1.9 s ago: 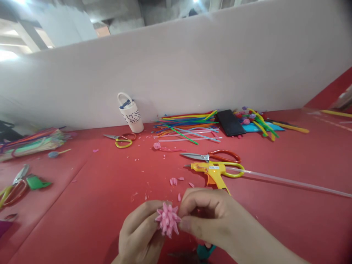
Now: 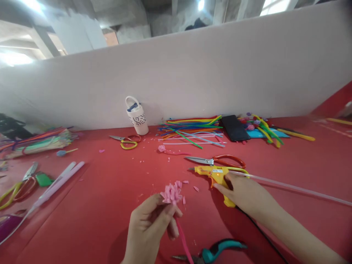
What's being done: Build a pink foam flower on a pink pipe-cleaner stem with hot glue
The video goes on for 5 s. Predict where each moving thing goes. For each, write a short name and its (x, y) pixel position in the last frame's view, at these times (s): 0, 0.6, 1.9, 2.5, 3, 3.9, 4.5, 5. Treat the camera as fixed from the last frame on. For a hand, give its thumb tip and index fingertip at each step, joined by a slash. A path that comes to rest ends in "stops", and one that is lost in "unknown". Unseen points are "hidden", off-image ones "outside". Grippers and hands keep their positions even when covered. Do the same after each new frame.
pink foam flower on pipe-cleaner stem: (172, 195) (171, 186) (173, 188) (173, 188) (167, 184) (170, 185) (174, 188) (168, 186)
yellow hot glue gun: (217, 175) (238, 181) (226, 214) (225, 212) (223, 197) (214, 177) stops
left hand: (174, 202)/(177, 208) (173, 195)/(173, 202) (176, 196)/(177, 201) (175, 197)/(177, 201) (171, 193)/(171, 197) (173, 193)/(172, 199) (178, 200)/(178, 205) (174, 197)/(174, 202)
right hand: (217, 183)/(231, 190) (219, 196)/(219, 200) (207, 218)/(220, 232) (211, 216)/(215, 224) (214, 206)/(209, 204) (183, 199)/(185, 207) (196, 201)/(193, 197) (188, 205)/(191, 204)

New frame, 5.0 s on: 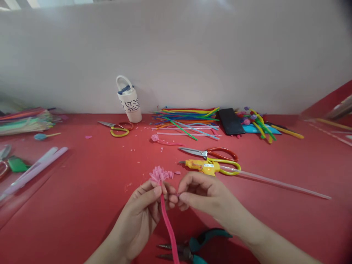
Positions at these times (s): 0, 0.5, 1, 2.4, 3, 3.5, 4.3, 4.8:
pink foam flower on pipe-cleaner stem: (158, 176) (172, 185) (174, 190) (168, 198) (160, 219) (161, 220) (162, 221) (161, 216)
left hand: (164, 188)/(164, 193) (174, 198)/(174, 201) (176, 204)/(177, 206) (161, 205)/(169, 207) (167, 218)/(169, 219) (159, 214)/(158, 220) (161, 214)/(160, 221) (161, 211)/(163, 216)
right hand: (178, 197)/(182, 195) (183, 194)/(186, 204) (182, 195)/(183, 203) (180, 202)/(181, 207) unknown

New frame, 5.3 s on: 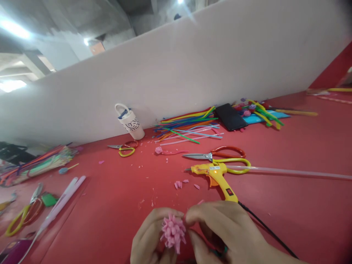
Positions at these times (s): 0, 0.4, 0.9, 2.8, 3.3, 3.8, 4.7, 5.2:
pink foam flower on pipe-cleaner stem: (173, 231) (172, 227) (172, 208) (181, 234) (183, 235) (192, 237) (179, 230) (184, 235)
left hand: (181, 230)/(185, 229) (174, 221)/(177, 230) (167, 230)/(179, 203) (183, 259)/(174, 219) (183, 260)/(172, 208) (192, 258)/(182, 214) (176, 251)/(171, 194) (183, 258)/(176, 199)
right hand: (202, 226)/(186, 226) (190, 223)/(173, 217) (193, 201)/(187, 210) (202, 224)/(189, 230) (204, 231)/(191, 239) (200, 219)/(183, 217) (200, 220)/(195, 238) (200, 222)/(189, 224)

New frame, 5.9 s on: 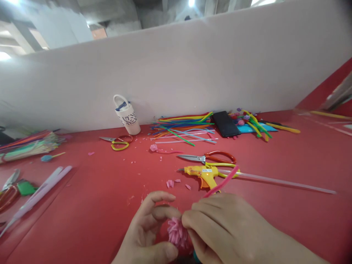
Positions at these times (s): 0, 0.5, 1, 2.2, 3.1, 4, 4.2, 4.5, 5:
pink foam flower on pipe-cleaner stem: (177, 231) (176, 230) (166, 216) (161, 188) stops
yellow hot glue gun: (206, 173) (206, 173) (206, 173) (207, 174) (214, 183) (220, 207) stops
left hand: (174, 252)/(170, 199) (174, 250)/(170, 200) (162, 219)/(168, 195) (163, 202)/(164, 209) (160, 194)/(163, 203) (163, 196)/(163, 205) stops
right hand: (198, 225)/(190, 231) (195, 220)/(187, 228) (192, 211)/(191, 221) (208, 180)/(217, 186) (208, 209)/(213, 211) (200, 218)/(203, 217) (201, 217)/(199, 206) (200, 218)/(202, 215) (199, 216)/(202, 210)

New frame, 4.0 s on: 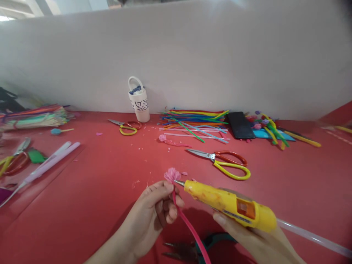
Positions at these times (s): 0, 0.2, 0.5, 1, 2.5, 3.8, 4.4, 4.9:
pink foam flower on pipe-cleaner stem: (173, 176) (172, 176) (173, 176) (173, 176) (170, 175) (175, 182) (172, 197) (166, 201)
yellow hot glue gun: (235, 205) (235, 204) (235, 204) (235, 205) (217, 171) stops
small pink foam petal: (184, 174) (184, 174) (184, 174) (184, 174) hidden (181, 185) hidden hidden
left hand: (173, 185)/(173, 193) (173, 185)/(174, 192) (173, 185)/(173, 194) (174, 185)/(174, 193) (171, 182)/(172, 189) (178, 192)/(180, 202) (172, 205)/(178, 204) (171, 207)/(172, 195)
right hand: (211, 211)/(213, 211) (211, 211)/(209, 201) (211, 211)/(212, 209) (210, 210)/(212, 204) (177, 180)/(176, 171) (186, 182)/(182, 188) (180, 196)/(181, 205) (186, 206)/(182, 214)

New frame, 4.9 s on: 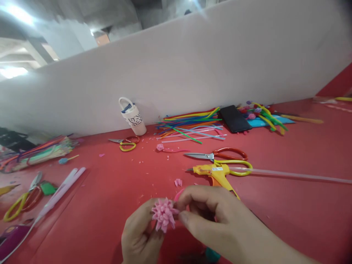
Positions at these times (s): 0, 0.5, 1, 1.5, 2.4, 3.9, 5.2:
pink foam flower on pipe-cleaner stem: (164, 214) (164, 217) (164, 216) (164, 212) (169, 211) (173, 195) (172, 191)
left hand: (173, 219)/(169, 207) (175, 221)/(172, 209) (168, 217)/(174, 207) (167, 212)/(172, 204) (167, 213)/(175, 218) (168, 206)/(173, 217) (176, 202)/(175, 213)
right hand: (182, 216)/(178, 226) (184, 219)/(181, 229) (183, 217)/(181, 233) (182, 215)/(179, 221) (177, 210)/(180, 214) (177, 197)/(183, 207) (178, 192)/(184, 202)

